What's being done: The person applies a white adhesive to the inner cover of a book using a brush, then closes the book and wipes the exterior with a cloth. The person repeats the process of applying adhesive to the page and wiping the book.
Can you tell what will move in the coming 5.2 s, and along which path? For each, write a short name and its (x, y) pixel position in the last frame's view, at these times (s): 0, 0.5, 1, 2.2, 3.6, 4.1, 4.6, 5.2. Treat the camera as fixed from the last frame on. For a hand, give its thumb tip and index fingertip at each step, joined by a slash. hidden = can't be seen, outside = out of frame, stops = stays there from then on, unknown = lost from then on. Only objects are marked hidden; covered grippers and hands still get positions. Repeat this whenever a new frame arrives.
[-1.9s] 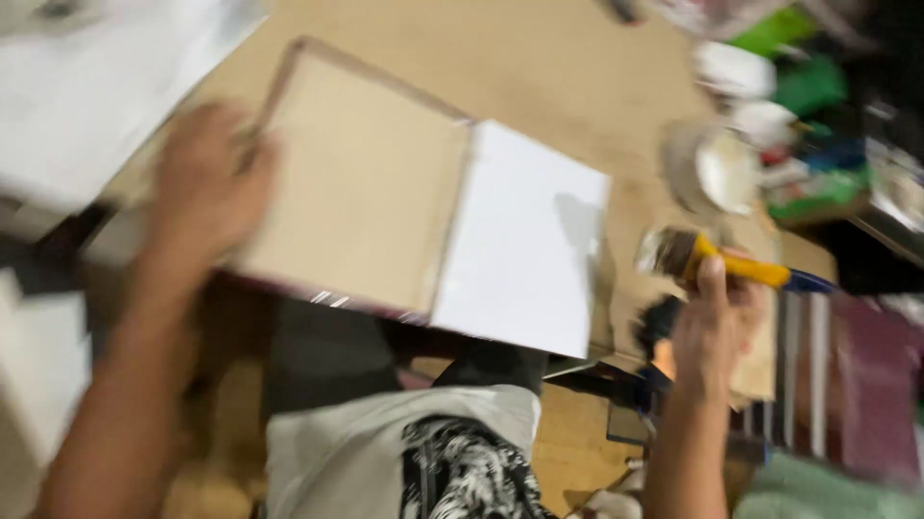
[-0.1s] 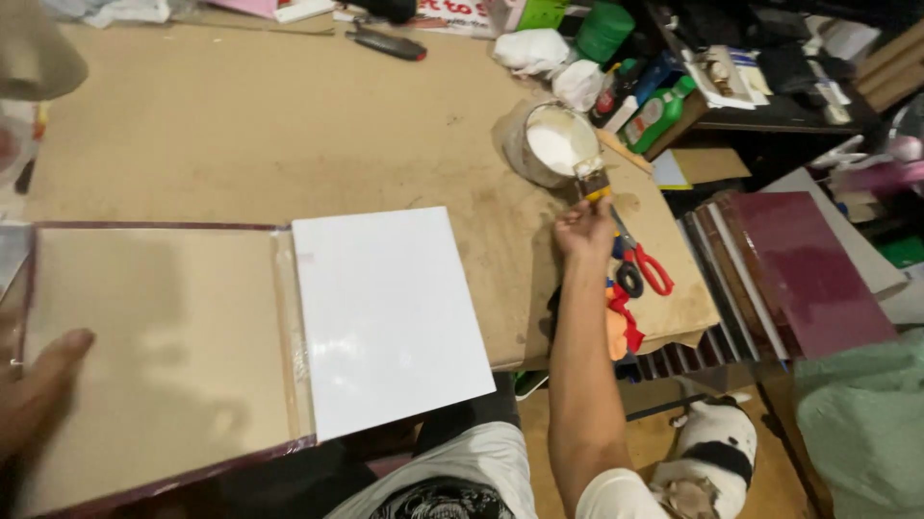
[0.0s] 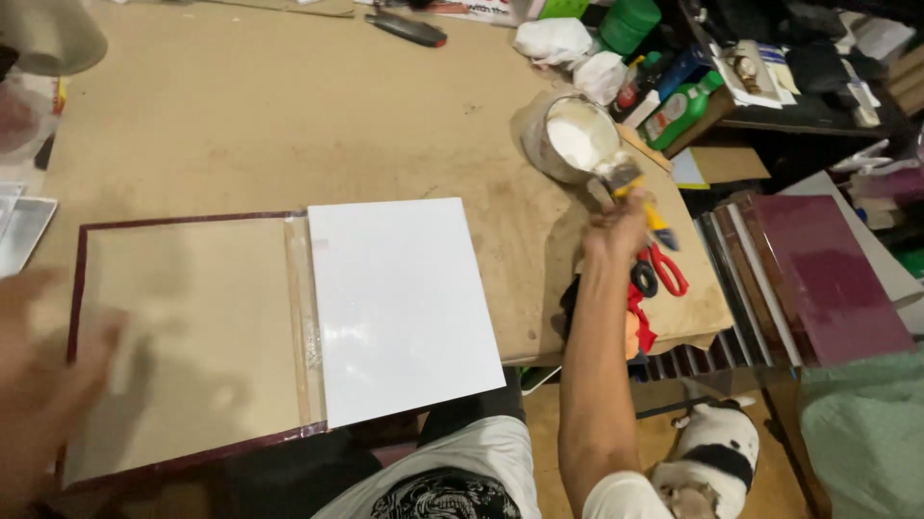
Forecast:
maroon hardcover book: (300, 324) (303, 321) (304, 319) (303, 324) (318, 312) (305, 296) (349, 218) (323, 211)
yellow and blue handled paintbrush: (640, 202) (435, 291) (489, 263) (615, 211) stops
left hand: (110, 316)/(58, 277) (373, 397)/(372, 374) (373, 383)/(371, 369) (53, 332)/(21, 302) (119, 286)/(135, 270) (154, 218)/(192, 203) (308, 274)/(260, 181) (320, 322)/(276, 210)
right hand: (636, 187)/(630, 200) (418, 305)/(413, 305) (472, 279)/(466, 273) (531, 315)/(498, 317) (485, 289)/(491, 289) (467, 278)/(435, 248) (375, 327)/(373, 237) (353, 355)/(342, 280)

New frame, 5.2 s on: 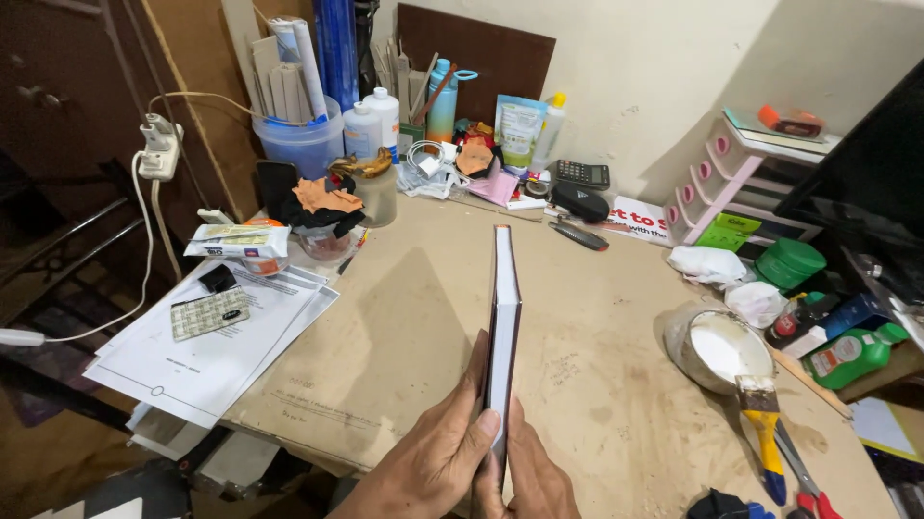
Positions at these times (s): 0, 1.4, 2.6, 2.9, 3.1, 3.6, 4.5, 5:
maroon hardcover book: (501, 346) (492, 325) (498, 299) (506, 327) (534, 325) (574, 471) (573, 467) (574, 462)
left hand: (496, 409)/(486, 334) (491, 381)/(482, 319) (505, 296)/(486, 256) (518, 355)/(490, 305) (495, 364)/(494, 340) (532, 473)/(553, 439) (479, 409)/(492, 388) (477, 371)/(457, 403)
right hand: (496, 453)/(508, 392) (490, 434)/(502, 378) (498, 355)/(511, 308) (508, 426)/(499, 378) (515, 433)/(517, 388) (603, 466)/(592, 430) (729, 463)/(712, 438) (727, 485)/(714, 460)

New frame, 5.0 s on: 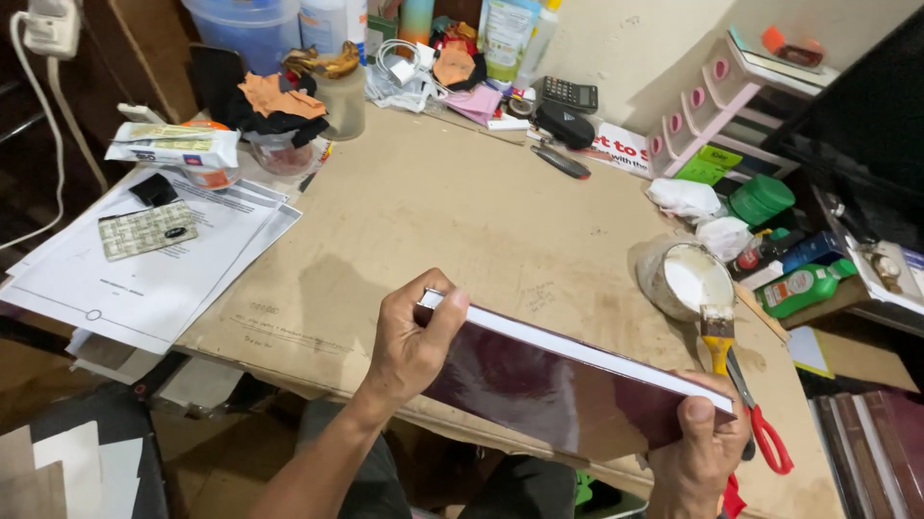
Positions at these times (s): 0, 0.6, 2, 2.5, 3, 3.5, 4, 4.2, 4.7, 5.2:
maroon hardcover book: (556, 382) (510, 299) (479, 298) (465, 293) (474, 292) (469, 300) (464, 289) (465, 289) (472, 295) (474, 307)
black, orange, red and blue cloth bundle: (732, 497) (732, 497) (625, 415) (469, 272) (471, 320) (558, 367) (468, 244) (473, 243) (509, 249) (557, 266)
left hand: (464, 293)/(441, 326) (512, 256)/(444, 202) (466, 215)/(421, 150) (460, 215)/(449, 143) (456, 219)/(458, 144) (488, 186)/(471, 173) (465, 167)/(484, 159) (472, 172)/(485, 159) (474, 174)/(489, 163) (471, 181)/(480, 165)
right hand: (695, 402)/(682, 379) (552, 362)/(573, 344) (631, 418)/(638, 394) (481, 291)/(466, 276) (463, 323)/(465, 320) (578, 376)/(569, 378) (477, 263)/(459, 248) (471, 257)/(469, 261) (509, 261)/(508, 251) (565, 269)/(562, 264)

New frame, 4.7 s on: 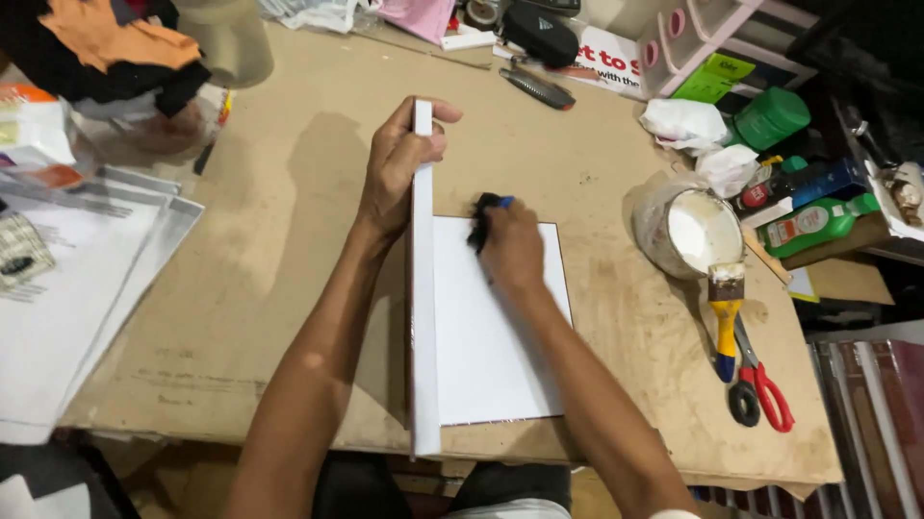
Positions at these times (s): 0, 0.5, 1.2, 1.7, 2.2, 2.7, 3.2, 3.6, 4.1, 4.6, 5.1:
maroon hardcover book: (450, 310) (452, 313) (475, 304) (462, 303) (447, 312) (452, 318) (459, 312) (319, 296) (440, 307) stops
black, orange, red and blue cloth bundle: (488, 222) (546, 230) (534, 405) (458, 342) (437, 279) (631, 431) (651, 462) (444, 483) (658, 419) (538, 393) (514, 282)
left hand: (434, 144)/(453, 122) (430, 147)/(439, 119) (410, 200)/(400, 188) (425, 140)/(438, 121) (424, 144)/(440, 126) (420, 147)/(440, 128) (415, 143)/(424, 118) (313, 225)/(310, 170) (361, 286)/(342, 234) (486, 377)/(479, 323) (484, 376)/(477, 313)
right hand: (488, 229)/(485, 216) (554, 228)/(550, 221) (532, 419)/(514, 407) (454, 377)/(456, 384) (446, 286)/(439, 287) (628, 397)/(619, 371) (663, 451)/(596, 360) (445, 441)/(407, 397) (657, 388)/(639, 367) (544, 397)/(541, 380) (530, 276)/(523, 276)

